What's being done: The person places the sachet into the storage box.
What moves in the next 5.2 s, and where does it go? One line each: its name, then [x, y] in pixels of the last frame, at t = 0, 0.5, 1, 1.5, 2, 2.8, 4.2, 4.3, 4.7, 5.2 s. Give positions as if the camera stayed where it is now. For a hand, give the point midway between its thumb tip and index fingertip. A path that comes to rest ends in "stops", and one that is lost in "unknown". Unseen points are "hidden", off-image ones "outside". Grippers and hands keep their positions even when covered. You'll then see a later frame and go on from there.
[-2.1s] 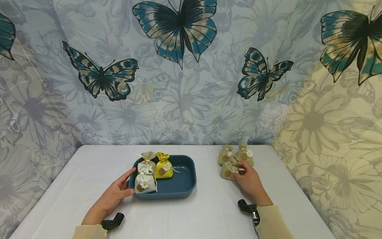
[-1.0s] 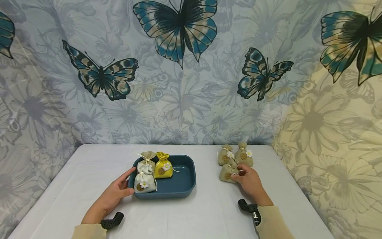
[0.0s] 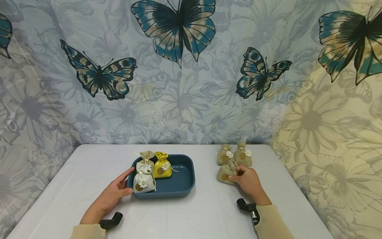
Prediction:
beige sachet with white flower: [227, 173] [226, 173] [226, 173] [225, 169] [222, 168] [209, 162] [163, 179] stops
right hand: [237, 177] [237, 175] [237, 172] [239, 169] [235, 170] [222, 161] [172, 175] [171, 176] [170, 177] [174, 174]

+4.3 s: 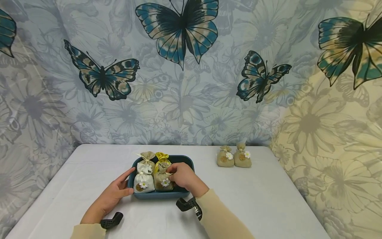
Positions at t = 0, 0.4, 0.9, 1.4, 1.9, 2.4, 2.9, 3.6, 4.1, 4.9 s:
beige sachet with white flower: [242, 158] [242, 158] [242, 158] [242, 158] [242, 158] [242, 157] [242, 159] [241, 164] [242, 168] [243, 178]
right hand: [172, 176] [171, 178] [175, 175] [206, 163] [246, 155] [247, 155] [247, 160] [248, 163] [248, 169] [250, 179]

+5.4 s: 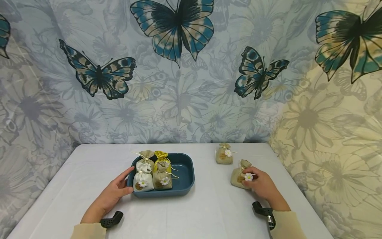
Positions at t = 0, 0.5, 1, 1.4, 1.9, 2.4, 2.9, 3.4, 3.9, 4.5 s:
beige sachet with white flower: [241, 177] [241, 176] [242, 173] [240, 167] [225, 167] [200, 167] [183, 167] [180, 168] [178, 165] [178, 165]
right hand: [248, 178] [248, 177] [250, 174] [248, 170] [234, 170] [208, 168] [189, 167] [186, 168] [185, 164] [187, 164]

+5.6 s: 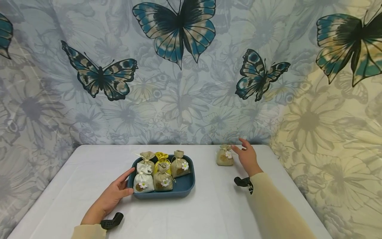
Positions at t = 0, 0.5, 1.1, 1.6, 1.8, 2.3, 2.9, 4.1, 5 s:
beige sachet with white flower: [225, 157] [225, 157] [225, 157] [224, 158] [225, 159] [226, 162] [224, 169] [224, 166] [197, 167]
right hand: [241, 141] [235, 149] [229, 154] [230, 158] [230, 159] [231, 162] [229, 169] [231, 166] [206, 167]

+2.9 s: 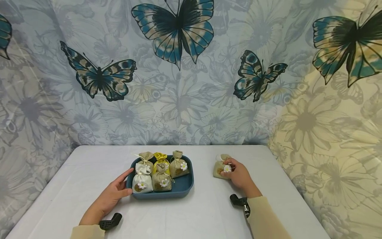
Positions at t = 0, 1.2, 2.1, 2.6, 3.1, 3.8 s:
beige sachet with white flower: [223, 168] [222, 164] [196, 164] [181, 167] [179, 172] [179, 181]
right hand: [228, 169] [229, 166] [205, 166] [190, 169] [186, 174] [189, 176]

